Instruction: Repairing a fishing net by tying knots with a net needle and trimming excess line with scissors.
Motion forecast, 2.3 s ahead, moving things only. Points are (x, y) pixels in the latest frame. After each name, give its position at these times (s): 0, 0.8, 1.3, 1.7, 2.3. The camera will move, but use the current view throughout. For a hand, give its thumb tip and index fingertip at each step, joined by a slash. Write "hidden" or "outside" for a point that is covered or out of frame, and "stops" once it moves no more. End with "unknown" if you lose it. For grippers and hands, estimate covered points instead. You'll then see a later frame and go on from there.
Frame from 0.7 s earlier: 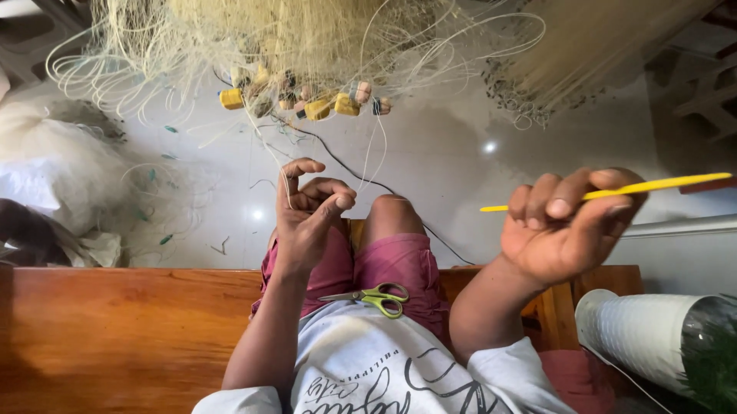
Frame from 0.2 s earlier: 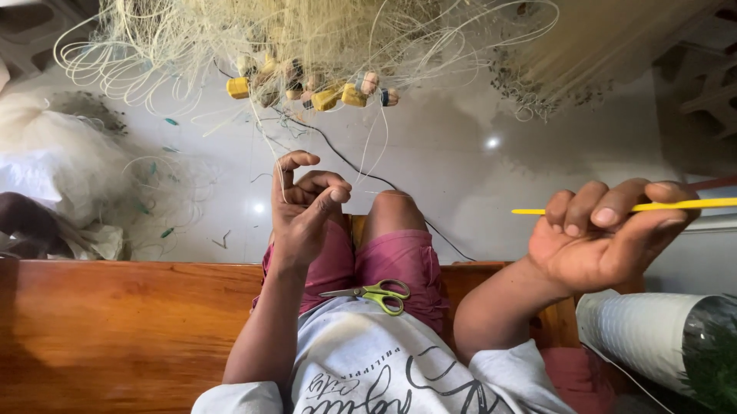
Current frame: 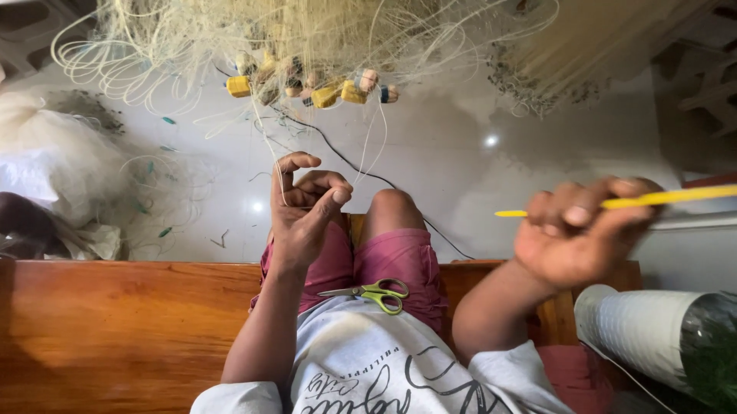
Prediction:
yellow net needle: (622, 202) (552, 128) (581, 138) (590, 144) (406, 204)
pale fishing net edge line: (281, 178) (327, 173) (312, 184) (314, 185) (302, 179)
left hand: (343, 193)/(316, 168) (387, 199)/(351, 157) (367, 205)/(331, 185) (367, 207)/(334, 188) (364, 203)/(325, 177)
right hand: (633, 211)/(618, 189) (562, 139)/(540, 111) (589, 140)/(576, 128) (602, 143)/(588, 132) (380, 208)/(377, 187)

